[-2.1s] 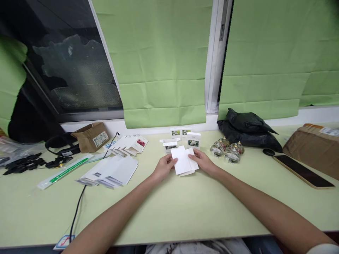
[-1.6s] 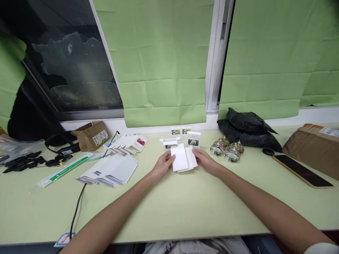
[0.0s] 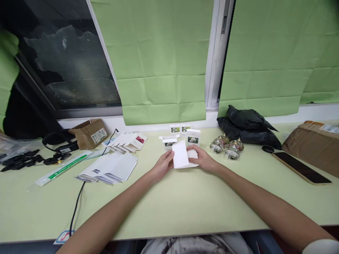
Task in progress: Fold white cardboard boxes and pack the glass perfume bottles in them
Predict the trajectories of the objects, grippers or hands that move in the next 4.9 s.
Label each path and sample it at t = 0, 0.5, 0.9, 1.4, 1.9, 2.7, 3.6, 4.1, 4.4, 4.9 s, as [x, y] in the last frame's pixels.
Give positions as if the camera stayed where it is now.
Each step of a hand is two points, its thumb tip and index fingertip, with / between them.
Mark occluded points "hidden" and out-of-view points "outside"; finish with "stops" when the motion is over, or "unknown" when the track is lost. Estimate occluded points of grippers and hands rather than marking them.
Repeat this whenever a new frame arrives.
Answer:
folded white cardboard insert: [182, 155] [183, 154] [183, 158] [182, 156] [181, 156] [176, 152] [182, 155] [183, 154] [184, 156] [182, 162]
left hand: [176, 152]/[180, 151] [183, 162]/[183, 156] [184, 165]/[185, 157] [189, 167]/[185, 157] [187, 166]/[185, 155] [182, 159]/[179, 153] [187, 165]/[185, 158] [180, 155]/[186, 161] [179, 154]/[185, 165] [178, 153]/[183, 159]
right hand: [187, 160]/[187, 151] [194, 145]/[190, 145] [187, 155]/[184, 153] [185, 156]/[184, 155] [189, 152]/[194, 162] [184, 163]/[189, 168] [186, 155]/[187, 161] [187, 155]/[189, 160] [188, 155]/[190, 160] [187, 160]/[191, 166]

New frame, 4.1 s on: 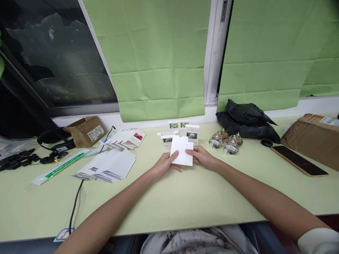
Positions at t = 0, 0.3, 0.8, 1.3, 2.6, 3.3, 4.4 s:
folded white cardboard insert: [182, 150] [183, 152] [181, 158] [183, 160] [182, 149] [181, 146] [179, 146]
left hand: [179, 151]/[185, 157] [177, 150]/[184, 161] [177, 149]/[182, 155] [177, 150]/[180, 154] [181, 155]/[179, 160] [182, 156]/[180, 157] [179, 153]/[179, 149]
right hand: [186, 151]/[188, 156] [187, 151]/[189, 156] [185, 156]/[189, 162] [185, 154]/[188, 158] [186, 155]/[189, 160] [187, 153]/[188, 155] [189, 148]/[187, 149]

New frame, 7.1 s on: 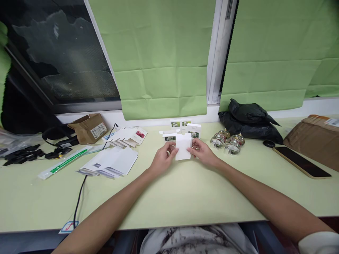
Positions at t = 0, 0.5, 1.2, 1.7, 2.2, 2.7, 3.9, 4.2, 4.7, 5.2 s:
folded white cardboard insert: [183, 147] [188, 138] [190, 138] [186, 145] [185, 146] [189, 143] [184, 148] stops
white perfume box with green flower picture: [169, 138] [169, 138] [175, 143] [181, 151] [181, 151] [179, 149] [182, 152] stops
left hand: [177, 149]/[176, 147] [169, 146]/[159, 134] [166, 146]/[170, 140] [171, 150]/[177, 143] [172, 151]/[178, 145] [172, 151]/[177, 145] [175, 153]/[179, 146] [178, 158]/[180, 145] [176, 154]/[181, 145] [177, 154]/[181, 145]
right hand: [188, 149]/[190, 147] [192, 142]/[196, 141] [194, 144]/[196, 139] [191, 148]/[190, 143] [190, 149]/[189, 144] [191, 147]/[191, 141] [190, 149]/[188, 146] [189, 149]/[188, 146] [189, 151]/[186, 144] [192, 149]/[185, 145]

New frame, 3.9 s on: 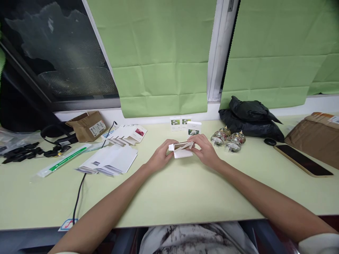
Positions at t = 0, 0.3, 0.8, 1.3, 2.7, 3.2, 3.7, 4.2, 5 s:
left hand: [174, 151]/[179, 144] [178, 157]/[180, 143] [176, 152]/[181, 143] [177, 152]/[181, 143] [184, 169]/[184, 146] [178, 157]/[183, 146] [178, 157]/[182, 146] [177, 156]/[181, 145] [176, 154]/[180, 145]

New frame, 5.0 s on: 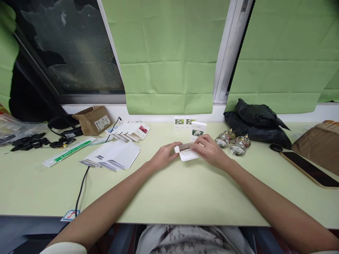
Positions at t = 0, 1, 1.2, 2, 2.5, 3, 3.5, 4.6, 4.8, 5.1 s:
left hand: [179, 154]/[183, 145] [179, 154]/[183, 144] [179, 154]/[183, 144] [177, 154]/[181, 145] [177, 153]/[181, 146] [182, 163]/[184, 142] [183, 167]/[187, 150] [182, 162]/[185, 143] stops
right hand: [195, 149]/[190, 148] [195, 149]/[190, 148] [193, 150]/[190, 150] [192, 161]/[189, 150] [196, 157]/[186, 152] [194, 159]/[182, 156] [194, 165]/[184, 164] [194, 153]/[190, 151] stops

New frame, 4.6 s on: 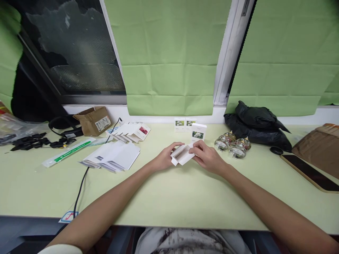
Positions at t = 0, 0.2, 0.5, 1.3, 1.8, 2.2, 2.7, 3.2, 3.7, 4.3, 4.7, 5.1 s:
right hand: [194, 155]/[190, 153] [194, 155]/[190, 153] [195, 155]/[190, 153] [196, 154]/[192, 155] [194, 155]/[192, 155] [195, 156]/[191, 156] [195, 156]/[192, 156] [195, 156]/[193, 157] [196, 156]/[194, 155] [194, 158]/[195, 158] [194, 159]/[192, 157] [193, 159]/[191, 157]

